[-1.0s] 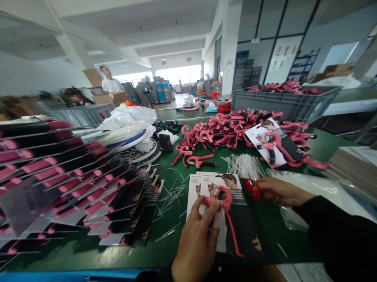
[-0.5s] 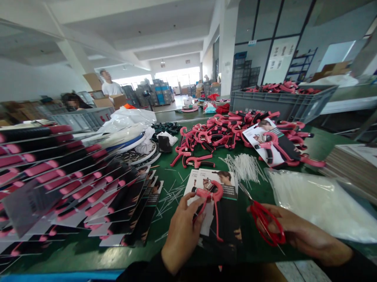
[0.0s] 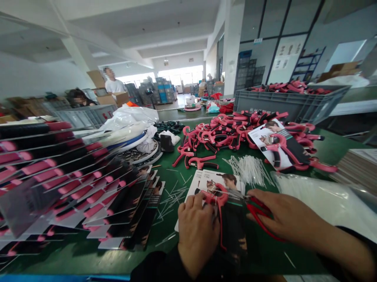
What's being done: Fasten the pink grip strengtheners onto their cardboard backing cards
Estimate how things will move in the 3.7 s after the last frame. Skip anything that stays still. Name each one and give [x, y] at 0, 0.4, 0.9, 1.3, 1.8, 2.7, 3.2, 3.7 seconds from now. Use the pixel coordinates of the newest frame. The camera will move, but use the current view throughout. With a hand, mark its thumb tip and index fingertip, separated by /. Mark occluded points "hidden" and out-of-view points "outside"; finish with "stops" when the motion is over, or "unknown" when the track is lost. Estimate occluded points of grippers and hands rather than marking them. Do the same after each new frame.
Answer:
red-handled scissors: [253, 205] [272, 191] [240, 197] [241, 207] [242, 221] [222, 220] [222, 223] [269, 209]
pink grip strengthener: [218, 201] [218, 199] [216, 198] [214, 198] [215, 198] [209, 199] [210, 199] [213, 199]
printed cardboard backing card: [224, 217] [225, 214] [222, 214] [216, 215] [217, 215] [205, 218] [206, 218] [213, 214]
left hand: [215, 213]/[214, 210] [209, 210]/[214, 208] [203, 211]/[211, 203] [206, 209]/[208, 207] [204, 208]/[207, 209] [195, 220]/[196, 217] [195, 219]/[194, 216] [199, 221]/[199, 210]
right hand: [251, 209]/[248, 198] [262, 195]/[266, 177] [243, 202]/[236, 203] [229, 204]/[226, 205] [236, 205]/[233, 211] [223, 236]/[221, 219] [225, 232]/[220, 224] [272, 206]/[267, 203]

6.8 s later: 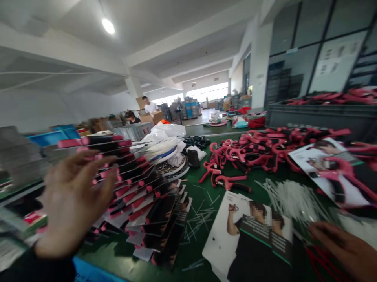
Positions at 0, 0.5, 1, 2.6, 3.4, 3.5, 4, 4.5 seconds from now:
pink grip strengthener: [228, 183] [230, 181] [234, 174] [210, 187] stops
printed cardboard backing card: [250, 239] [250, 239] [250, 239] [271, 250] [263, 249] [264, 250] [255, 248] [259, 247]
white zip tie: hidden [322, 207] hidden [297, 248] [291, 226] [290, 225] [283, 227] [300, 228]
left hand: [119, 168]/[118, 156] [233, 185]/[231, 182] [229, 173]/[229, 173] [210, 189]/[202, 183] [236, 226]/[228, 220] [241, 228]/[227, 217] [236, 218]/[232, 219] [256, 244]/[235, 215]
right hand: [309, 231]/[309, 231] [315, 222]/[312, 225] [291, 197]/[299, 204] [312, 277]/[303, 270] [300, 248]/[297, 250] [295, 240]/[293, 244] [276, 229]/[279, 242] [280, 234]/[284, 240]

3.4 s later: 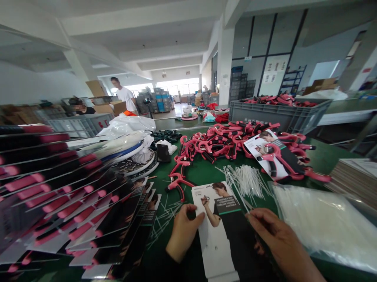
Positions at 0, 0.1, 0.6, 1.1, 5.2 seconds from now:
left hand: [202, 213]/[195, 209] [206, 214]/[194, 207] [200, 206]/[198, 207] [216, 226]/[201, 203] [199, 233]/[201, 225]
right hand: [248, 218]/[247, 220] [245, 213]/[244, 216] [232, 208]/[234, 217] [235, 211]/[238, 215] [219, 230]/[209, 233]

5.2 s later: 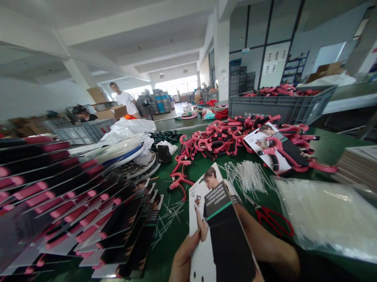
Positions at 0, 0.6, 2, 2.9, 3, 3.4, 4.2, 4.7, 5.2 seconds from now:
printed cardboard backing card: [217, 229] [214, 223] [220, 222] [223, 234] [224, 234] [222, 235] [219, 229] [219, 229] [223, 239]
white zip tie: hidden [239, 231] hidden hidden hidden hidden hidden [220, 200] hidden
white zip tie: hidden hidden hidden [250, 209] [252, 211] [252, 213] [254, 219] [258, 226] outside
left hand: [199, 231]/[201, 223] [204, 231]/[205, 228] [182, 214]/[175, 200] [205, 240]/[195, 245] [206, 242]/[199, 244] [213, 239]/[209, 243] [214, 241]/[212, 226] [212, 244]/[213, 227] [205, 241]/[209, 234]
right hand: [214, 228]/[206, 231] [223, 217]/[216, 221] [243, 172]/[245, 177] [235, 214]/[235, 223] [235, 216]/[235, 227] [236, 218]/[236, 230] [240, 222]/[237, 231] [241, 228]/[235, 229] [236, 268]/[223, 265]

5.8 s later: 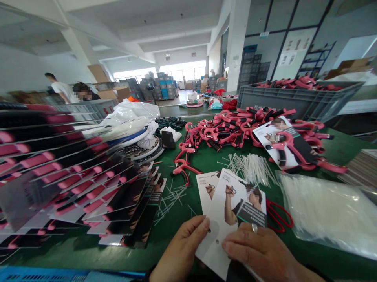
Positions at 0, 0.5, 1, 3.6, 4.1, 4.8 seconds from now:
printed cardboard backing card: [232, 219] [227, 217] [231, 213] [249, 213] [235, 209] [223, 207]
white zip tie: [253, 273] [248, 252] [244, 237] [259, 220] [229, 211] [204, 204]
left hand: [210, 221]/[215, 223] [211, 224]/[213, 227] [211, 223]/[213, 219] [244, 203]/[238, 201] [221, 221]/[224, 223] [215, 226]/[212, 202]
right hand: [233, 257]/[221, 253] [239, 254]/[232, 250] [243, 240]/[240, 241] [258, 243]/[255, 229] [229, 240]/[223, 228] [202, 170]/[203, 169]

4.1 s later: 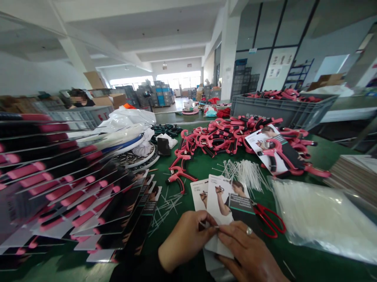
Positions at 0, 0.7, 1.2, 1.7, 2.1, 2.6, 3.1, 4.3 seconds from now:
pink grip strengthener: [182, 157] [182, 157] [184, 155] [229, 175] [227, 194] [224, 201] [224, 203] [224, 200]
printed cardboard backing card: [229, 215] [217, 214] [219, 214] [230, 216] [234, 215] [230, 218] [225, 223] [229, 224]
white zip tie: [223, 218] [199, 212] [202, 216] hidden hidden hidden hidden [201, 228]
left hand: [216, 229]/[219, 231] [210, 234]/[207, 210] [210, 234]/[210, 215] [224, 229]/[222, 209] [236, 246]/[236, 232] [219, 233]/[218, 217] [219, 181]/[218, 182] [222, 192]/[226, 194]
right hand: [223, 249]/[217, 236] [196, 177]/[198, 176] [188, 165]/[188, 159] [247, 174]/[247, 179] [242, 204]/[237, 196] [239, 220]/[232, 213] [235, 204]/[235, 208] [229, 196]/[228, 202]

